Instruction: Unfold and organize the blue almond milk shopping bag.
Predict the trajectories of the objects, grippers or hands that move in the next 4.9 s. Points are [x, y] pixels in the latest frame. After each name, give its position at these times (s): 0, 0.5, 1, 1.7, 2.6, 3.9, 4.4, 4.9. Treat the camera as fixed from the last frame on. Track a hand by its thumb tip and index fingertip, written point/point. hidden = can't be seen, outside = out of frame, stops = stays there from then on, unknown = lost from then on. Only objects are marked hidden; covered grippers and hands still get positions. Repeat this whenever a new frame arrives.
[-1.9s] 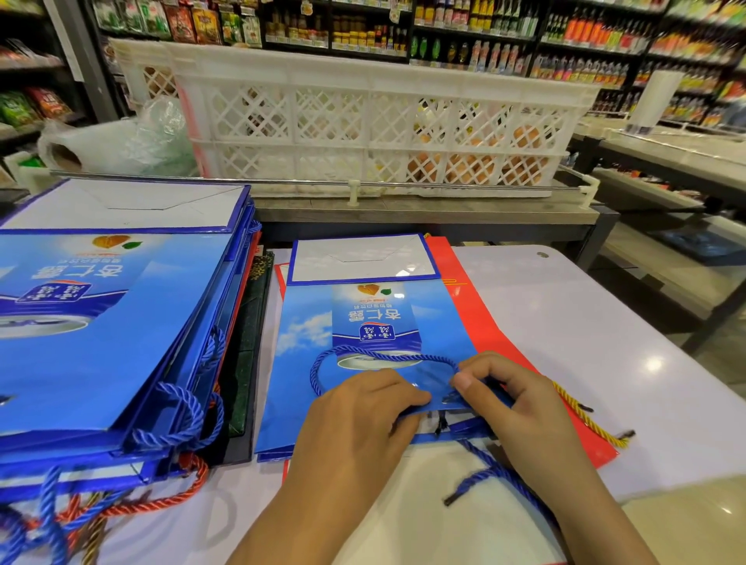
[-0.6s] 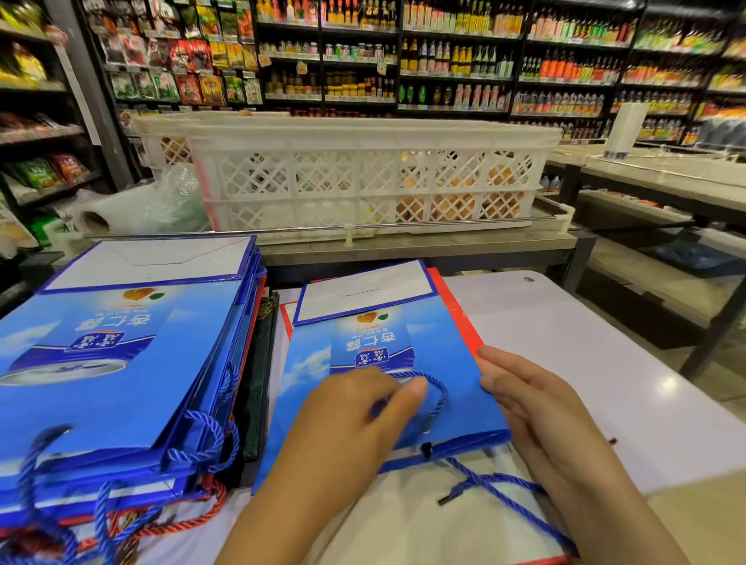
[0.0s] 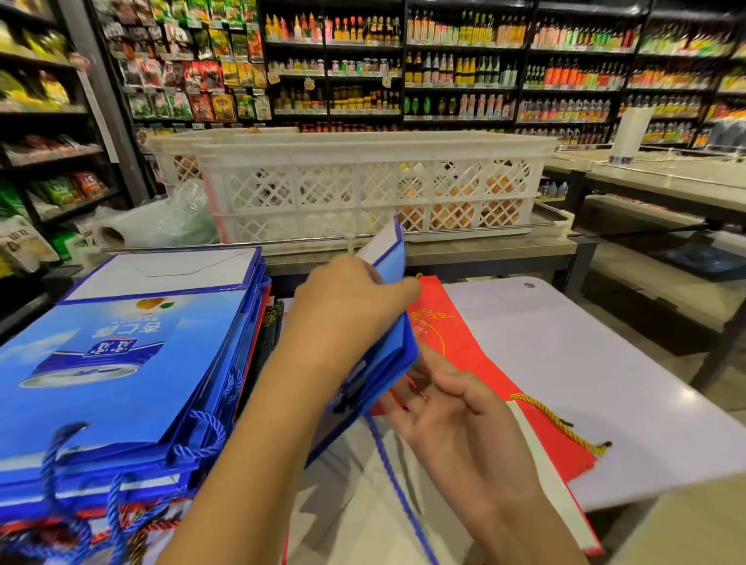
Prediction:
blue almond milk shopping bag: [379, 344] [368, 337] [358, 330] [386, 362] [379, 364] [373, 366] [390, 364] [395, 366]
right hand: [426, 375]/[383, 333] [404, 378]/[396, 358] [450, 373]/[432, 366] [465, 389]/[461, 382] [457, 394]/[465, 380] [409, 410]/[422, 433] [437, 382]/[417, 393] [450, 371]/[431, 373]

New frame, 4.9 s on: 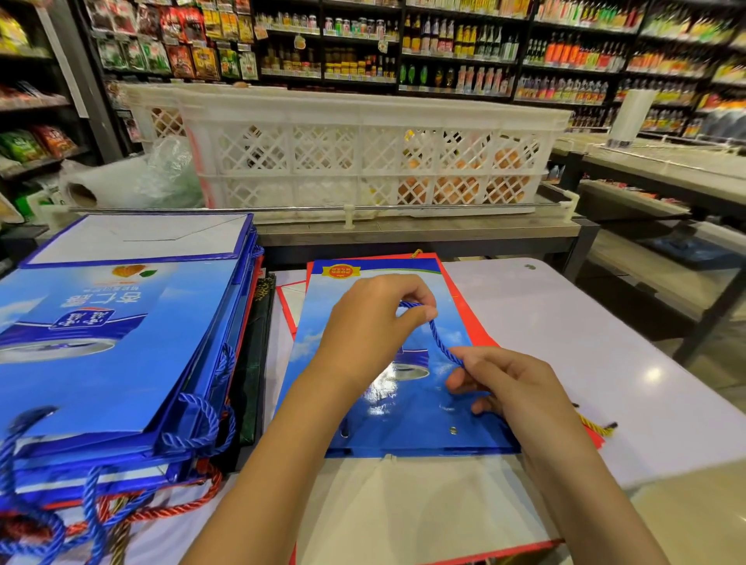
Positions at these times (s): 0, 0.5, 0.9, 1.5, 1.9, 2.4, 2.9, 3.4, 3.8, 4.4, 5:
blue almond milk shopping bag: [402, 347] [405, 346] [381, 346] stops
left hand: [432, 305]/[435, 310] [410, 346]/[411, 325] [449, 454]/[433, 411] [444, 438]/[425, 421] [441, 424]/[418, 414] [430, 404]/[435, 393] [428, 396]/[433, 385] [424, 397]/[428, 402] [435, 414]/[428, 406] [437, 426]/[421, 426] [436, 429]/[423, 427]
right hand: [462, 354]/[443, 356] [453, 369]/[453, 382] [453, 386]/[451, 378] [448, 403]/[452, 399] [456, 397]/[440, 412] [474, 394]/[467, 406] [444, 405]/[439, 403] [436, 421]/[439, 427] [497, 378]/[489, 404] [435, 410]/[425, 420] [456, 390]/[454, 408]

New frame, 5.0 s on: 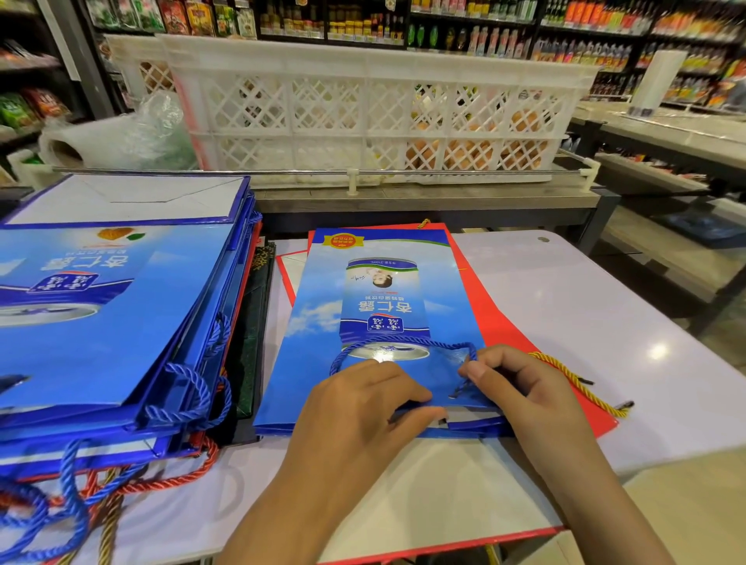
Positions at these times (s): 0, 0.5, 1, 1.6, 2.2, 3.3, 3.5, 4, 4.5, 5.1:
blue almond milk shopping bag: [384, 320] [384, 321] [385, 318] [393, 295] [430, 143] [207, 133] [97, 192] [69, 281] [91, 287] [102, 285]
left hand: [445, 404]/[430, 402] [445, 405]/[428, 400] [436, 379]/[421, 374] [409, 388]/[431, 334] outside outside outside outside outside [40, 285]/[17, 237]
right hand: [467, 365]/[464, 383] [477, 359]/[468, 374] [502, 327]/[494, 314] [516, 295]/[508, 261] [509, 196]/[505, 180] [333, 227]/[348, 153] [222, 223]/[218, 153] [175, 273]/[132, 250] [171, 289]/[149, 243] [97, 279]/[179, 219]

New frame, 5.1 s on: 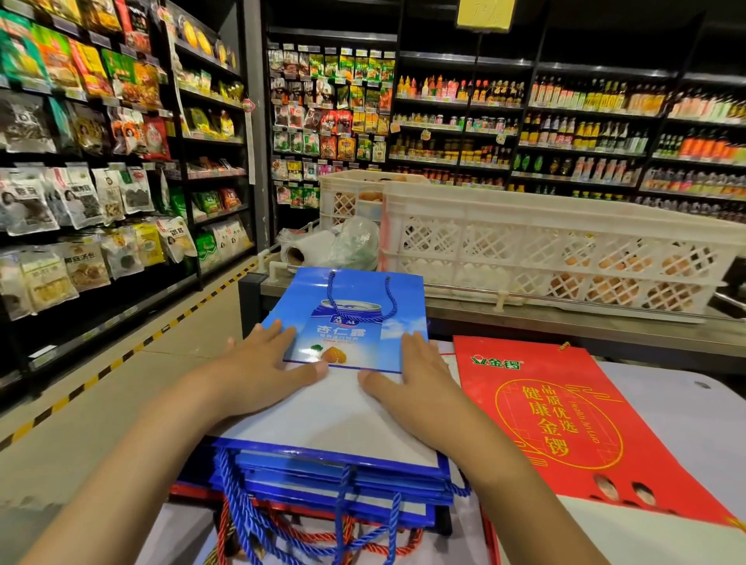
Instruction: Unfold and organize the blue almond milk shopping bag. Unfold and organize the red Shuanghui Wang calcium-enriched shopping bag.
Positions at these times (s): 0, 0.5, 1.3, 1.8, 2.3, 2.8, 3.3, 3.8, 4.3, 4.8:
blue almond milk shopping bag: [335, 363] [332, 377] [309, 346] stops
red Jinluo bag with gold circle: [571, 464] [571, 464] [571, 464] [571, 464] [586, 481] [598, 467] [680, 513] outside [725, 441] [702, 417]
left hand: [327, 363]/[299, 322] [324, 384]/[300, 346] [447, 355]/[436, 322] [529, 472]/[498, 454] [533, 466]/[503, 460] [538, 447]/[518, 406] [569, 489]/[563, 456] [535, 456]/[555, 456] outside/[691, 506] [642, 448]/[640, 419]
right hand: [363, 366]/[402, 325] [357, 390]/[397, 354] [478, 408]/[465, 386] [665, 530]/[662, 491] [677, 532]/[681, 511] [734, 496]/[729, 481] outside outside outside outside/[701, 514]

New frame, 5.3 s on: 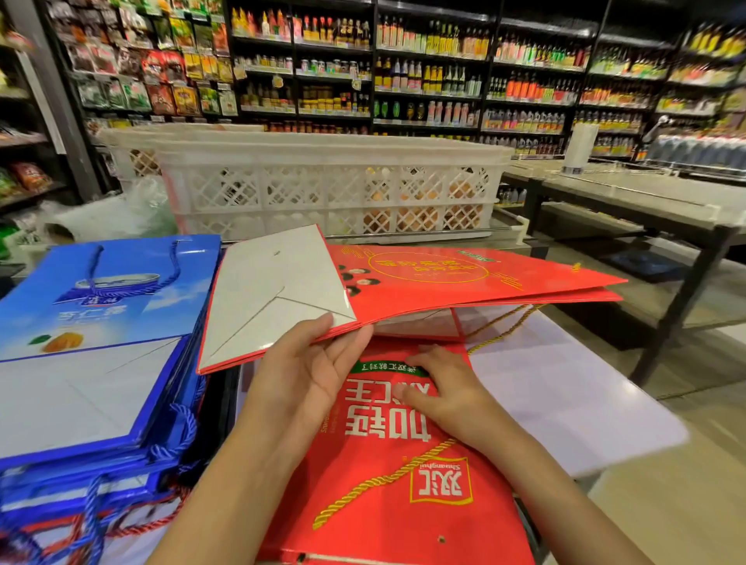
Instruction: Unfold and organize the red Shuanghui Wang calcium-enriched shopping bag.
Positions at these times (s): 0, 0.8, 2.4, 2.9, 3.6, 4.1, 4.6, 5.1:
red Jinluo bag with gold circle: [402, 280] [399, 270] hidden hidden [366, 388] [362, 396] [356, 398] [355, 401]
red Shuanghui calcium shopping bag: [390, 425] [413, 310] stops
right hand: [392, 385]/[402, 369] [521, 275]/[510, 254] unknown

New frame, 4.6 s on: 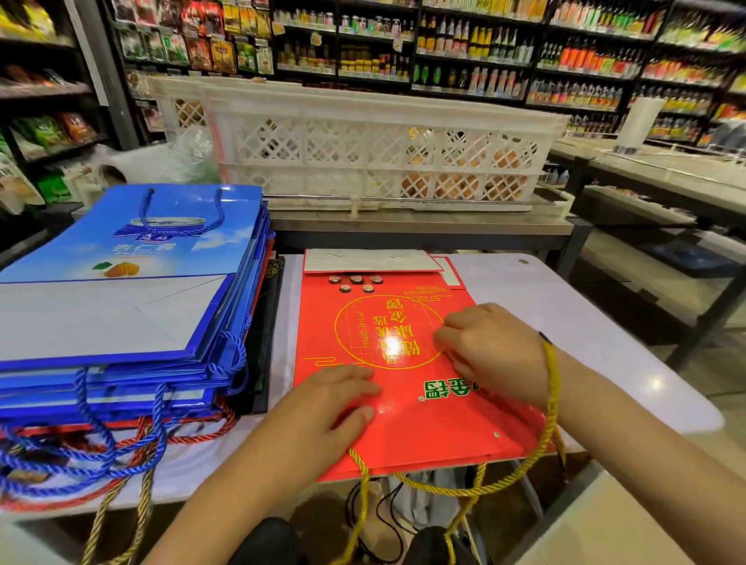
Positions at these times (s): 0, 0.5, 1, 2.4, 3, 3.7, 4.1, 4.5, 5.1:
left hand: [375, 411]/[390, 378] [350, 477]/[405, 451] [372, 407]/[373, 418] [438, 374]/[421, 405] [375, 325]/[365, 341] [465, 465]/[455, 419] [442, 440]/[428, 425] stops
right hand: [453, 360]/[450, 353] [428, 361]/[418, 355] [366, 466]/[385, 444] [455, 389]/[447, 409] [483, 406]/[485, 403] [489, 391]/[479, 371] [448, 401]/[453, 379] [457, 411]/[453, 388] [453, 419]/[450, 403]

